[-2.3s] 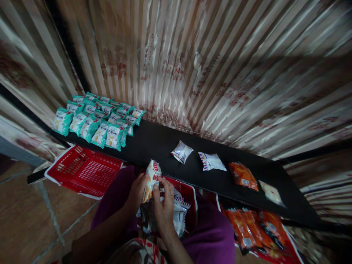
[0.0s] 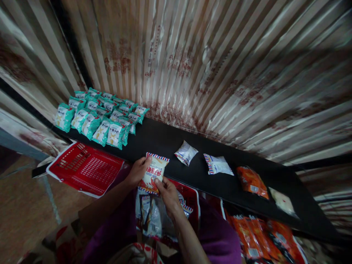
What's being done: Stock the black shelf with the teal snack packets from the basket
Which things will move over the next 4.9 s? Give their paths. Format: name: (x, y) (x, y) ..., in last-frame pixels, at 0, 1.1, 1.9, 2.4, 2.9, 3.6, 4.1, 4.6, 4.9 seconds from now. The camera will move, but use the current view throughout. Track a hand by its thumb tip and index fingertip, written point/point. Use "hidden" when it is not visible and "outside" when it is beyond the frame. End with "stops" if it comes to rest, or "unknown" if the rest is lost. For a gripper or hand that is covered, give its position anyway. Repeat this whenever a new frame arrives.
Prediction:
white and red snack packet with striped edges: (154, 172) (158, 150) (159, 128) (157, 120) (154, 116) (152, 117) stops
white and red snack packet with striped edges: (186, 153) (186, 153) (186, 153) (186, 153) (186, 153) (186, 153) (186, 153) (187, 153) (176, 160)
left hand: (153, 158)/(152, 165) (149, 153)/(149, 151) (150, 132)/(149, 130) (152, 128)/(153, 124) (152, 128)/(153, 123) (151, 128)/(152, 122) (151, 129)/(154, 124) (173, 159)/(180, 155) (170, 173)/(175, 163)
right hand: (156, 179)/(154, 177) (156, 153)/(156, 153) (158, 131)/(158, 132) (155, 125)/(156, 125) unknown

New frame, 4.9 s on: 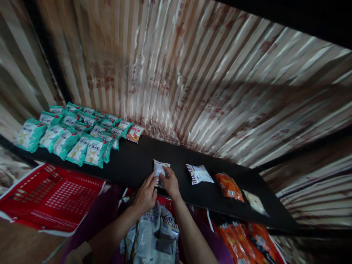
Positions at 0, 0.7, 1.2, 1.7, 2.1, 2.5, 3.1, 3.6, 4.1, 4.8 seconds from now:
white and red snack packet with striped edges: (161, 174) (154, 198) (167, 222) (171, 225) (162, 211) (161, 202) (156, 209) (157, 211) (159, 214) (152, 212)
left hand: (155, 189)/(159, 177) (143, 217)/(155, 204) (149, 246)/(163, 231) (163, 237)/(158, 215) (159, 216)/(157, 212) (154, 207)/(152, 200) (147, 211)/(146, 203) (142, 218)/(152, 210) (156, 243)/(159, 212) (146, 231)/(151, 210)
right hand: (162, 174)/(163, 167) (158, 204)/(164, 187) (177, 229)/(168, 213) (180, 235)/(174, 213) (172, 219)/(168, 202) (168, 217)/(162, 204) (167, 212)/(159, 208) (162, 215)/(158, 211) (163, 216)/(159, 211) (161, 226)/(155, 217)

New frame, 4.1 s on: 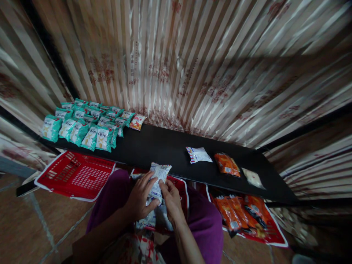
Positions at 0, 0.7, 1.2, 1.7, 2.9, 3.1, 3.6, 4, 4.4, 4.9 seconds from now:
white and red snack packet with striped edges: (158, 181) (152, 179) (148, 186) (144, 191) (144, 178) (144, 174) (148, 162) (144, 156) (142, 150) (139, 147)
left hand: (155, 200)/(157, 179) (147, 191)/(151, 178) (146, 189)/(150, 184) (147, 189)/(145, 189) (143, 162)/(143, 167) (143, 159)/(144, 162) (142, 167)/(143, 164) (138, 161)/(139, 160) (135, 154)/(136, 152) (132, 150)/(133, 148)
right hand: (160, 181)/(158, 180) (157, 186)/(154, 182) (158, 189)/(164, 176) (151, 200)/(149, 186) (146, 182)/(145, 177) (147, 176)/(146, 176) (148, 164)/(149, 166) (143, 159)/(144, 159) (141, 155)/(141, 155) (138, 150)/(139, 153)

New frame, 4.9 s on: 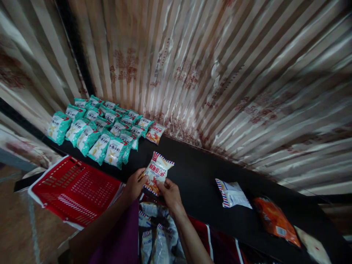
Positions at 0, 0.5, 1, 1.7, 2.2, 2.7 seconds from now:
white and red snack packet with striped edges: (157, 172) (157, 159) (155, 146) (153, 141) (150, 139) (150, 138)
left hand: (147, 176)/(148, 171) (147, 170)/(147, 160) (152, 166)/(153, 155) (151, 160)/(152, 150) stops
right hand: (156, 180)/(156, 181) (155, 165)/(155, 166) (154, 153)/(154, 155) (153, 147)/(153, 149) (151, 145)/(152, 146) (153, 146)/(156, 143)

